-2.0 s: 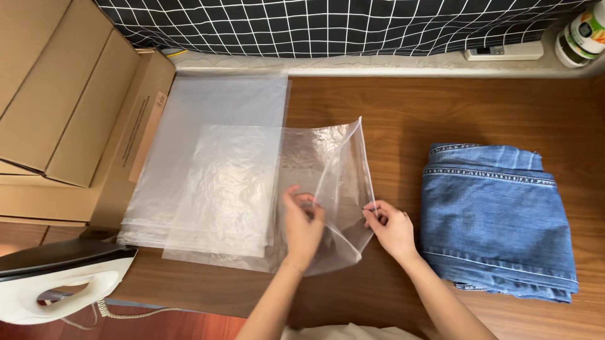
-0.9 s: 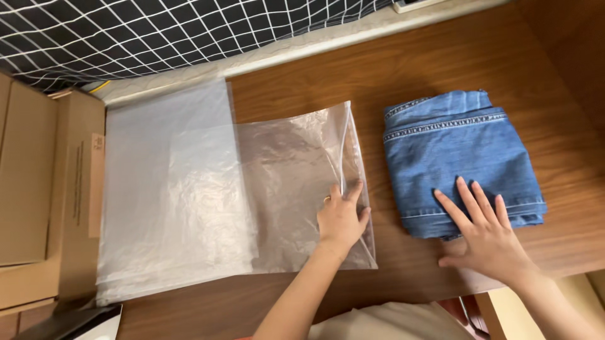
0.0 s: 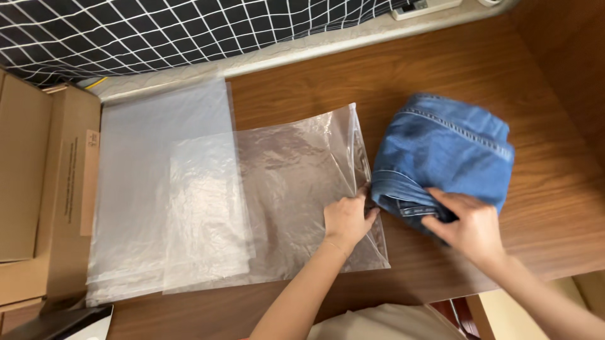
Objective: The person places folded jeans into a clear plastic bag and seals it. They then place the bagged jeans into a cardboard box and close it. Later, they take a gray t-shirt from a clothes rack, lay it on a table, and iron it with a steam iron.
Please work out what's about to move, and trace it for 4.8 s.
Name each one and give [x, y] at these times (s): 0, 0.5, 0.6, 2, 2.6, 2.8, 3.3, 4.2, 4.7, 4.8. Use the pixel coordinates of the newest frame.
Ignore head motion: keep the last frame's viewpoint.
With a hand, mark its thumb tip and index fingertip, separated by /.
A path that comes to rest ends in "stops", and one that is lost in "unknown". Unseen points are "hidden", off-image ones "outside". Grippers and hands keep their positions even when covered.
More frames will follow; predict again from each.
folded blue jeans: [442, 165] [425, 173] [427, 174] [396, 223] [387, 226] [388, 228] [390, 228] [348, 168] [321, 190] [320, 195]
clear plastic zip bag: [276, 200] [275, 203] [274, 205] [273, 190] [288, 172] [291, 174] [298, 175] [299, 142] [279, 161] [275, 161]
left hand: [376, 209]/[368, 184] [355, 212]/[345, 181] [363, 214]/[354, 182] [367, 143]/[370, 134] [380, 191]/[395, 171] [375, 200]/[377, 176] [397, 210]/[402, 191] [320, 235]/[325, 202] [368, 164]/[360, 149] [356, 155]/[359, 153]
right hand: [428, 214]/[431, 191] [401, 236]/[394, 208] [400, 238]/[392, 210] [402, 194]/[391, 176] [419, 170]/[408, 172] [439, 192]/[429, 192] [433, 253]/[413, 247] [363, 191]/[357, 184] [344, 224]/[342, 208] [342, 227]/[339, 212]

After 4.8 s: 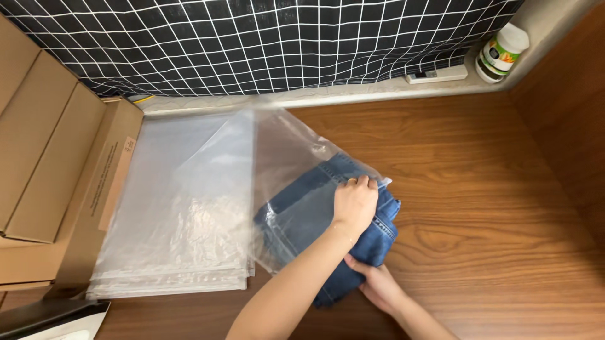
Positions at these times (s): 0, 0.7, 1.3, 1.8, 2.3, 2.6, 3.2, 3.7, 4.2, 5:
folded blue jeans: [329, 224] [363, 193] [393, 177] [370, 136] [366, 134] [366, 134] [367, 135] [361, 160] stops
clear plastic zip bag: [291, 187] [360, 176] [396, 182] [385, 179] [381, 178] [379, 178] [380, 176] [373, 204] [366, 203] [363, 206]
left hand: [366, 191]/[369, 191] [419, 256]/[424, 261] [319, 252]/[334, 243] [316, 260]/[330, 247] [321, 250]/[315, 240] [326, 249]/[322, 260] [325, 252]/[320, 260] [313, 270]/[310, 274] [319, 247]/[310, 256] [283, 249]/[285, 252]
right hand: [346, 258]/[344, 244] [373, 233]/[378, 226] [392, 198]/[401, 193] [376, 149]/[387, 150] [361, 199]/[365, 188] [371, 248]/[365, 241] [471, 235]/[468, 240] [464, 228]/[467, 226] [345, 237]/[332, 224] [450, 224]/[445, 205]

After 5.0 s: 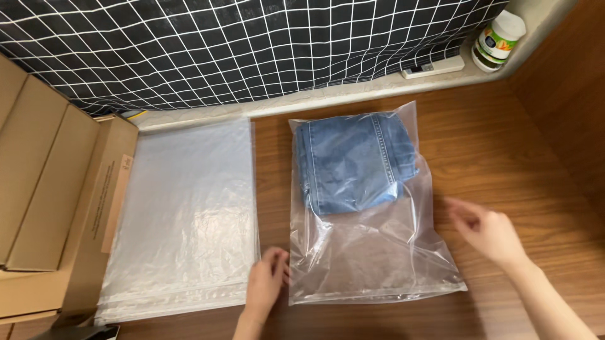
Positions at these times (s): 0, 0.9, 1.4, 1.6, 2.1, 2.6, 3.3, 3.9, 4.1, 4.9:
folded blue jeans: [354, 162] [354, 162] [354, 165] [357, 178] [356, 179] [356, 183] [358, 181] stops
clear plastic zip bag: [365, 208] [365, 208] [369, 207] [371, 204] [373, 195] [365, 188] [362, 183] stops
left hand: [286, 256]/[289, 259] [306, 238]/[307, 214] [308, 244]/[310, 228] [314, 246]/[299, 260] [313, 220]/[322, 226] [298, 204]/[305, 218] [323, 179]/[285, 159] [370, 177]/[361, 149] [368, 180]/[361, 151] [361, 175]/[348, 149]
right hand: [454, 219]/[448, 200] [442, 248]/[433, 222] [433, 221]/[421, 210] [453, 217]/[439, 211] [459, 196]/[454, 195] [441, 176]/[444, 183] [407, 158]/[426, 128] [392, 166]/[397, 147] [377, 172]/[381, 146] [377, 168]/[390, 142]

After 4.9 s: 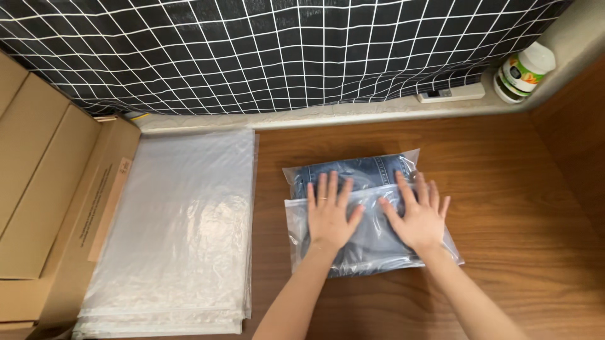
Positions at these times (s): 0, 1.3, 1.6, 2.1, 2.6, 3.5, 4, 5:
folded blue jeans: [361, 213] [424, 230] [473, 237] [493, 233] [498, 218] stops
clear plastic zip bag: [366, 216] [426, 233] [476, 242] [495, 240] [498, 222] stops
left hand: [363, 207]/[351, 179] [364, 264]/[364, 269] [418, 268]/[419, 272] [435, 268]/[429, 266] [395, 324]/[394, 319] [377, 336]/[381, 334] outside outside
right hand: [381, 202]/[397, 175] [527, 265]/[525, 276] outside/[593, 316] outside outside outside outside outside

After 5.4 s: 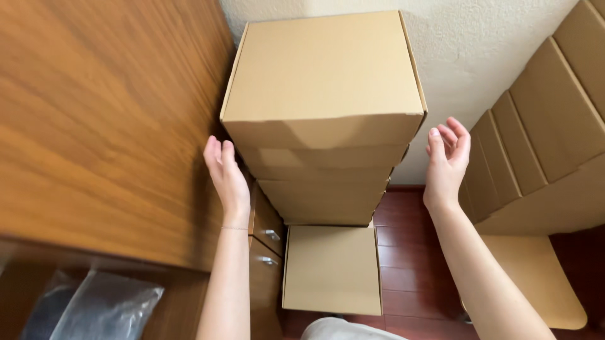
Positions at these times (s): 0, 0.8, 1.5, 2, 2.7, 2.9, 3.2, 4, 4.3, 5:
brown cardboard box with hinged lid: [323, 77] [323, 102] [308, 144] [300, 208] outside outside outside outside outside outside
left hand: [226, 142]/[212, 138] [242, 147]/[239, 156] [288, 276]/[279, 277] outside outside outside outside outside outside outside
right hand: [433, 131]/[449, 121] [434, 117]/[437, 130] [455, 144]/[438, 134] [452, 216]/[421, 202] outside outside outside outside outside outside

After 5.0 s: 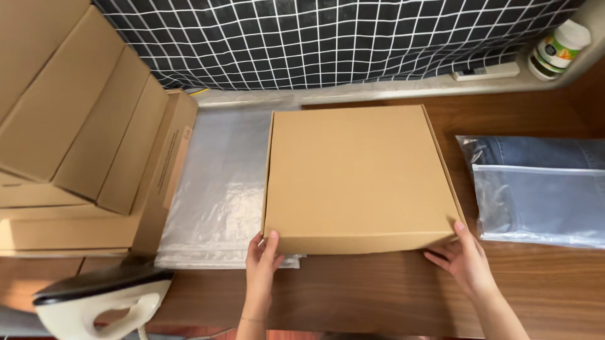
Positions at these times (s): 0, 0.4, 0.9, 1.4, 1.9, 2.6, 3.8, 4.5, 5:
folded blue jeans: [544, 189] [544, 189] [544, 189] [544, 189] [544, 189] [544, 189] [544, 189] [553, 196] [578, 191]
clear plastic zip bag: [539, 191] [539, 191] [539, 191] [539, 191] [539, 191] [539, 191] [539, 191] [552, 201] [578, 196]
brown cardboard box with hinged lid: [357, 179] [359, 171] [366, 166] [379, 173] [373, 155] [353, 124] stops
left hand: [272, 234]/[265, 232] [286, 233]/[270, 222] [271, 228]/[278, 218] [263, 183]/[268, 183] [254, 95]/[225, 60] [252, 36]/outside [492, 173]/[482, 147] [515, 191]/[466, 163] [554, 172]/[508, 170]
right hand: [457, 224]/[445, 218] [441, 200]/[442, 216] [450, 205]/[467, 194] [543, 164]/[513, 180] [601, 31]/[573, 67] [470, 42]/[473, 25] outside outside outside

